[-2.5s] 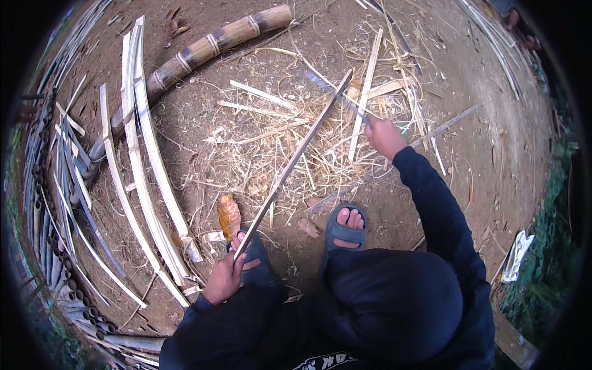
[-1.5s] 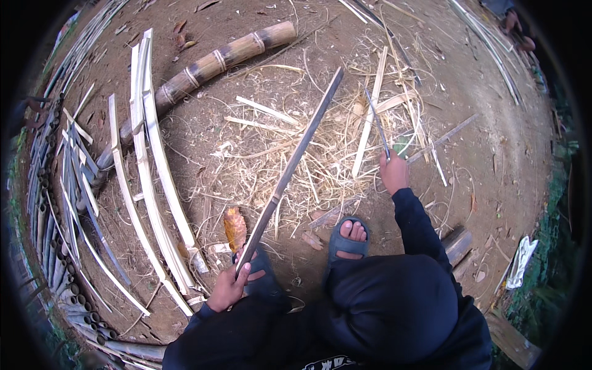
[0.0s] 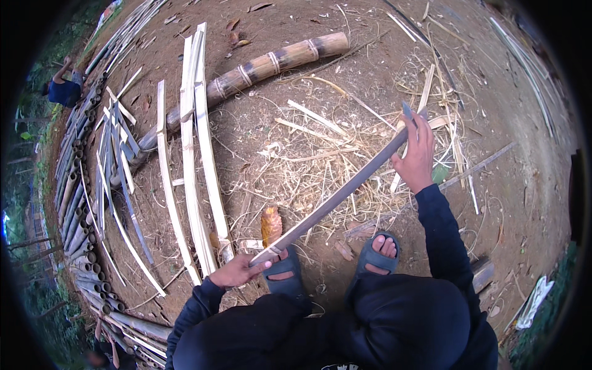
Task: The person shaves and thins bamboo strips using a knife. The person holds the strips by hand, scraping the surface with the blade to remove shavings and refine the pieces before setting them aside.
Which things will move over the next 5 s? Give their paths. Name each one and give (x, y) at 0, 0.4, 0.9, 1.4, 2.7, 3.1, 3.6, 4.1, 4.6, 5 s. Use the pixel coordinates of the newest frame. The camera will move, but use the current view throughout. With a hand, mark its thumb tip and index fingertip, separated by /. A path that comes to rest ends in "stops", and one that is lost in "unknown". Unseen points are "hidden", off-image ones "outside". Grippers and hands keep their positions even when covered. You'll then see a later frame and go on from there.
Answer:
bamboo strip with dark outer skin: (282, 244) (299, 232) (301, 210) (300, 213) (294, 222) (291, 228) (294, 233) (291, 228) (319, 193) (359, 142)
long knife: (410, 120) (416, 152) (343, 176) (317, 186) (366, 119) (363, 125) (382, 145) (401, 165) (392, 184) (392, 184)
left hand: (269, 265)/(258, 276) (290, 251)/(288, 266) (296, 232)/(289, 247) (298, 232)/(291, 249) (288, 242)/(282, 258) (287, 244)/(281, 260) (287, 248)/(289, 265) (287, 238)/(286, 259) (305, 210)/(311, 226) (282, 256)/(274, 250)
right hand: (399, 147)/(405, 120) (416, 194)/(428, 182) (366, 216)/(375, 206) (353, 218)/(367, 210) (389, 147)/(398, 141) (398, 140)/(408, 137) (400, 179)/(409, 178) (409, 195)/(421, 189) (332, 163)/(327, 165) (379, 112)/(374, 114)

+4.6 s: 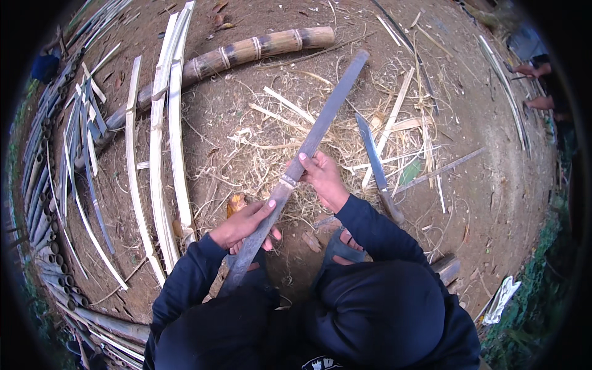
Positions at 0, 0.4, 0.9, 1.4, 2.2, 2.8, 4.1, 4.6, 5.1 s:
bamboo strip with dark outer skin: (288, 182) (331, 133) (328, 126) (329, 126) (328, 131) (319, 142) (315, 139) (316, 138) (313, 142)
long knife: (376, 166) (376, 166) (371, 151) (373, 156) (278, 205) (328, 141) (255, 253) (263, 222) (302, 173)
left hand: (273, 199)/(278, 216) (248, 248)/(239, 242) (260, 233)/(251, 238) (240, 215)/(248, 240) (243, 222)/(249, 245) (241, 228)/(254, 248) (236, 230)/(247, 249) (244, 229)/(256, 245) (236, 238)/(252, 255)
right hand: (302, 153)/(297, 155) (355, 106)/(348, 107) (380, 173)/(388, 167) (380, 200)/(389, 189) (324, 221)/(334, 215) (353, 175)/(362, 175) (298, 262)/(307, 248) (316, 231)/(329, 224) (342, 197)/(351, 194)

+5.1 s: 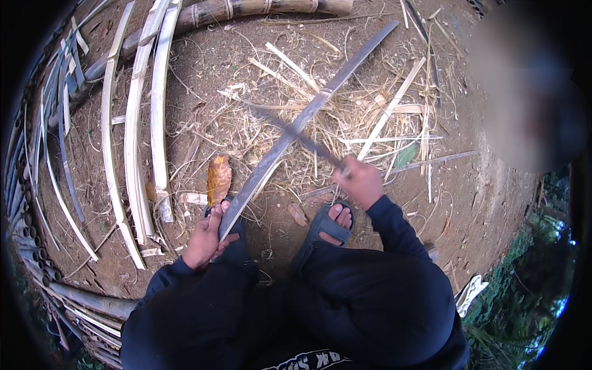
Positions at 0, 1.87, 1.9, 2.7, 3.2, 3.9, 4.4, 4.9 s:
bamboo strip with dark outer skin: (313, 108) (281, 132) (284, 133) (270, 159) (284, 141) (284, 142) (278, 130) (277, 126)
long knife: (303, 140) (366, 72) (381, 68) (373, 51) (387, 49) (401, 58) (410, 70) (408, 81)
left hand: (216, 206)/(232, 226) (184, 241)/(190, 264) (184, 240)/(189, 263) (173, 254)/(177, 277) (227, 189)/(223, 208) (240, 176)/(234, 185) (234, 209)/(222, 208) (239, 201)/(230, 194)
right hand: (336, 171)/(345, 169) (379, 109)/(382, 112) (388, 101)/(391, 105) (381, 85)/(387, 91) (387, 77)/(394, 84) (398, 84)/(400, 96) (403, 71)/(410, 72) (360, 51)/(371, 46)

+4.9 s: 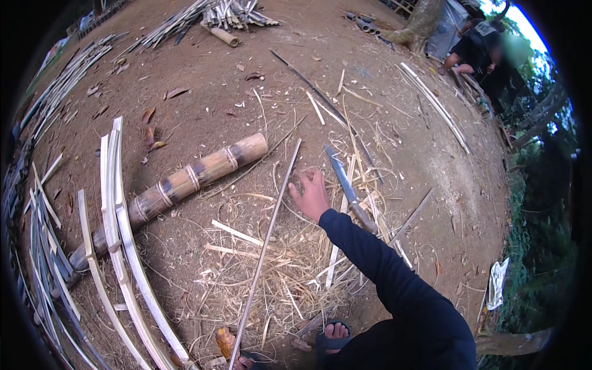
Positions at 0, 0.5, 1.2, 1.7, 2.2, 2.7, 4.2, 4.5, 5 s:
bamboo strip with dark outer skin: (255, 279) (256, 273) (265, 254) (263, 256) (267, 262) (266, 269) (266, 264) (259, 259) (262, 257)
long knife: (348, 190) (349, 189) (347, 189) (244, 362) (265, 286) (257, 289) (289, 296) (312, 265) (340, 278)
left hand: (252, 349)/(242, 346) (247, 349)/(249, 351) (235, 369)/outside outside outside outside outside (236, 369)/outside (234, 363)/outside
right hand: (296, 185)/(303, 171) (362, 229)/(371, 213) (349, 216)/(351, 226) (287, 362)/(295, 346) (303, 291)/(316, 284) (296, 292)/(306, 284) (305, 290)/(313, 282) (320, 268)/(327, 267) (313, 275)/(318, 267)

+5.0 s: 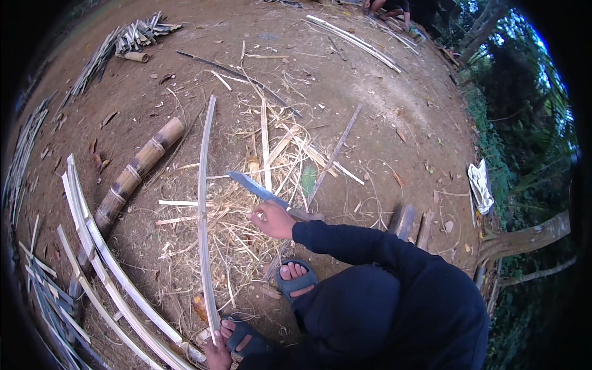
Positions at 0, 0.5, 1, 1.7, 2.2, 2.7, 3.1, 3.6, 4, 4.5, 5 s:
bamboo strip with dark outer skin: (203, 217) (182, 190) (138, 280) (79, 244) (58, 341) (72, 289) (82, 310) (96, 288) (109, 260) (124, 267) (146, 276)
long knife: (265, 194) (265, 194) (265, 194) (259, 189) (257, 185) (151, 230) (150, 238) (179, 205) (185, 189) (181, 175) (215, 149)
left hand: (215, 329)/(224, 344) (245, 314)/(241, 306) unknown
right hand: (250, 216)/(257, 210) (174, 215)/(185, 219) (179, 271)/(176, 260) (287, 213)/(284, 196) (271, 207)/(276, 204) (213, 257)/(221, 260) (213, 262)/(224, 260) (228, 238)/(237, 236) (233, 229)/(245, 232) (234, 227)/(244, 226) (242, 220)/(247, 215)

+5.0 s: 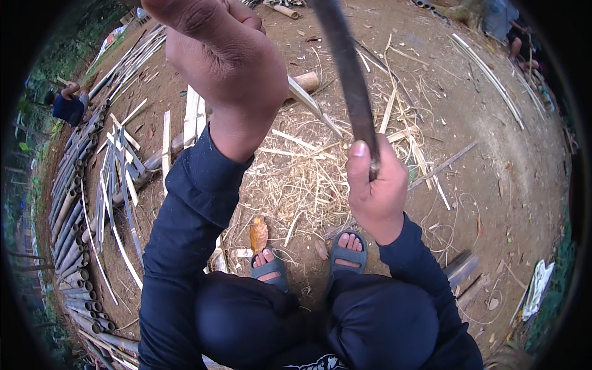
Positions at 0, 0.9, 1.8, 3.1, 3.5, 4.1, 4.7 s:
bamboo strip with dark outer skin: (296, 90) (293, 82) (298, 116) (234, 127) (228, 144) (223, 159) (213, 162)
long knife: (354, 88) (336, 117) (338, 135) (297, 150) (292, 159) (321, 182) (317, 178)
left hand: outside/(226, 13) (67, 94)/outside unknown
right hand: (351, 146)/(355, 150) (341, 158)/(345, 172) (342, 174)/(350, 180) (316, 191)/(325, 199) (308, 196)/(318, 195) (333, 201)/(341, 204) (328, 204)/(336, 208)

